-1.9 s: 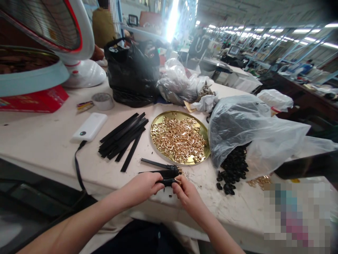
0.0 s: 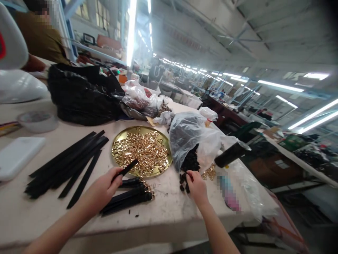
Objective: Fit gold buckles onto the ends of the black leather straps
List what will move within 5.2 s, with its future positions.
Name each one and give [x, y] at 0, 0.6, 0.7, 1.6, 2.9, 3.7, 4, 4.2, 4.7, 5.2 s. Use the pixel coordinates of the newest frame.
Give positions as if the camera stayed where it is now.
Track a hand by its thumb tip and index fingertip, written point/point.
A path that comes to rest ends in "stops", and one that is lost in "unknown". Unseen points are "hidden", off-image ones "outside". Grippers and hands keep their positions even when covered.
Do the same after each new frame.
black leather strap: [121, 174] [131, 214] [129, 216] [122, 220] [131, 208] [113, 208] [123, 197] [119, 203] [121, 206] [125, 198]
small black leather loop: [186, 174] [168, 176] [159, 178] [146, 188] [143, 195] hidden hidden hidden hidden hidden
gold buckle: hidden hidden hidden hidden hidden [151, 169] [144, 180] [135, 188] [136, 190] [141, 184]
left hand: [122, 176]/[123, 173] [141, 199]/[145, 197] [142, 203]/[148, 198] [135, 197]/[141, 199] [136, 208]/[140, 199] [129, 192]/[128, 197] [136, 184]/[135, 183] [135, 186]/[134, 189] [135, 195]/[135, 195] [128, 195]/[128, 204]
right hand: [187, 175]/[185, 173] [171, 176]/[169, 170] [161, 180]/[159, 177] [150, 188]/[150, 189] [142, 197]/[142, 193] [154, 170]/[152, 173] [146, 176]/[146, 179] [136, 188]/[137, 190] [135, 195]/[136, 195] [145, 184]/[143, 185]

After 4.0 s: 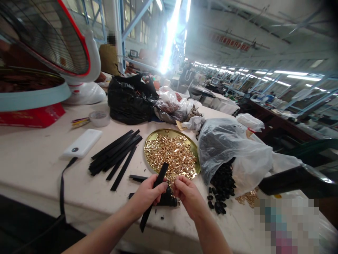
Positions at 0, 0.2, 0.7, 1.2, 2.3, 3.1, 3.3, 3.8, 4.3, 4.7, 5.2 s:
black leather strap: [155, 194] [151, 198] [152, 202] [156, 196] [154, 201] [157, 198] [158, 193] [162, 201] [159, 206] [163, 196] [161, 200]
gold buckle: [173, 183] [166, 188] [167, 191] [171, 187] [159, 196] [160, 194] [159, 192] [169, 196] hidden hidden hidden
small black leather loop: hidden hidden hidden hidden hidden hidden hidden [210, 194] [181, 190] [174, 189] [171, 195]
left hand: [167, 185]/[165, 184] [166, 187]/[165, 190] [166, 196]/[164, 195] [159, 193]/[158, 202] [162, 201]/[159, 207] [163, 199]/[159, 207] [166, 199]/[163, 195] [170, 204]/[167, 208] [174, 195]/[169, 204] [168, 197]/[164, 204] [168, 200]/[166, 207]
right hand: [176, 180]/[176, 183] [167, 189]/[167, 192] [167, 197]/[167, 196] [175, 188]/[173, 188] [162, 198]/[161, 196] [166, 198]/[165, 201] [168, 203]/[164, 207] [211, 196]/[211, 195] [183, 196]/[184, 191] [177, 193]/[176, 188] [175, 194]/[173, 190]

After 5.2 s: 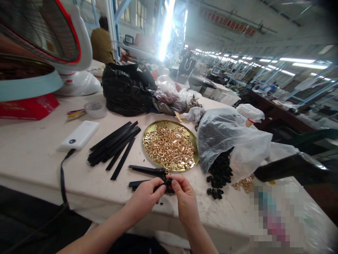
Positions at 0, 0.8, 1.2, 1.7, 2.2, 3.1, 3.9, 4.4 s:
black leather strap: [160, 187] [157, 188] [153, 195] [156, 198] [160, 198] [160, 202] [157, 207] [155, 206]
gold buckle: hidden [165, 182] [164, 190] [169, 189] [175, 194] [175, 199] [172, 200] [171, 201]
left hand: [166, 186]/[165, 194] [162, 191]/[164, 174] [160, 193]/[161, 175] [161, 200]/[158, 199] [161, 205]/[159, 200] [161, 204]/[161, 201] [160, 207]/[164, 200] [160, 207]/[157, 206]
right hand: [174, 181]/[171, 178] [170, 185]/[167, 187] [166, 193]/[163, 188] [166, 193]/[169, 196] [163, 197]/[165, 194] [164, 201]/[166, 199] [164, 203]/[164, 203] [165, 200]/[162, 200]

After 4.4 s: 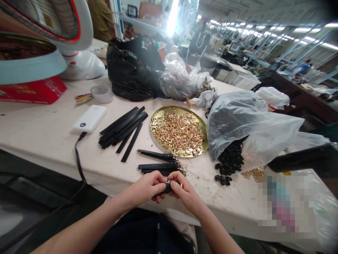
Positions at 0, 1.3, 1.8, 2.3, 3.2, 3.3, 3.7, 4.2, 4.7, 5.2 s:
black leather strap: [166, 187] [165, 164] [156, 157] [166, 157] [166, 157] [166, 157] hidden hidden hidden hidden
black leather strap: [132, 143] [132, 143] [136, 137] [157, 150] [167, 185] [166, 186] [163, 191] [159, 185] [166, 179] [165, 181]
gold buckle: [178, 183] [175, 160] hidden hidden hidden hidden hidden hidden hidden hidden
small black leather loop: hidden hidden hidden [228, 159] [202, 161] [192, 163] [184, 164] [184, 163] [182, 173] [179, 177]
left hand: [167, 188]/[165, 187] [165, 165]/[164, 169] [136, 137]/[133, 137] [158, 152]/[159, 153] [180, 174]/[181, 175] [179, 175]/[181, 176] [175, 180]/[181, 177] [171, 174]/[177, 172] [167, 181]/[171, 184] [163, 183]/[169, 191]
right hand: [172, 183]/[169, 182] [175, 163]/[174, 167] [174, 166]/[173, 157] [228, 159]/[226, 156] [204, 166]/[204, 166] [194, 167]/[193, 167] [186, 166]/[184, 168] [185, 166]/[184, 168] [183, 174]/[184, 174] [178, 179]/[180, 178]

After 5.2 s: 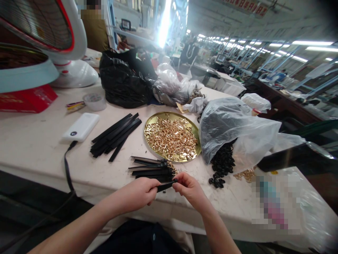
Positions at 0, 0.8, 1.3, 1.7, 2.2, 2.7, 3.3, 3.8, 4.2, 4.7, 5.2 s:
black leather strap: [160, 188] [165, 183] [166, 190] [165, 196] [149, 191] [149, 185] [150, 182] [156, 183] [155, 185] [157, 181] [155, 182]
small black leather loop: [174, 182] [171, 181] [170, 190] [167, 195] hidden hidden hidden hidden hidden hidden hidden
gold buckle: hidden hidden hidden hidden [181, 156] [169, 175] [164, 173] [169, 175] [161, 180] stops
left hand: [158, 190]/[164, 197] [165, 184]/[165, 189] [165, 189]/[165, 191] [165, 197]/[171, 182] [164, 178]/[161, 180] [168, 171]/[165, 171] [166, 175]/[163, 177] [163, 183]/[161, 189] [161, 189]/[161, 190] [163, 181]/[159, 188] [164, 183]/[158, 188]
right hand: [173, 185]/[175, 183] [172, 181]/[173, 183] [171, 189]/[171, 192] [167, 197]/[168, 198] [183, 155]/[182, 158] [169, 175]/[171, 179] [166, 175]/[165, 172] [171, 175]/[170, 169] [161, 183]/[162, 176] [164, 180]/[163, 176] [168, 175]/[169, 184]

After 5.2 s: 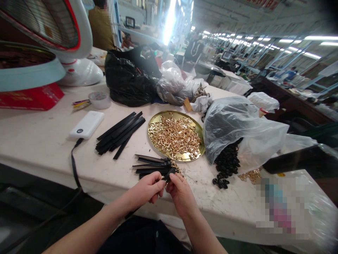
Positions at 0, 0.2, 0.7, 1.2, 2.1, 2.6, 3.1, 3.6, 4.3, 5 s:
black leather strap: [160, 181] [162, 180] [165, 180] [160, 177] [162, 182] [168, 176] [164, 174] [165, 178] stops
small black leather loop: hidden hidden hidden hidden [211, 177] [187, 170] [175, 171] [176, 174] [173, 175] [171, 177]
left hand: [167, 182]/[162, 187] [167, 179]/[162, 187] [168, 183]/[161, 183] [167, 177]/[163, 180] [173, 184]/[169, 187] [177, 177]/[172, 181] [171, 174]/[170, 177] [169, 177]/[169, 181] [169, 179]/[167, 185] [167, 182]/[165, 188]
right hand: [171, 174]/[172, 183] [170, 179]/[170, 186] [171, 185]/[166, 184] [208, 154]/[207, 153] [214, 179]/[209, 178] [192, 170]/[190, 168] [175, 175]/[178, 169] [181, 174]/[177, 170] [176, 175]/[174, 171] [175, 175]/[172, 172]

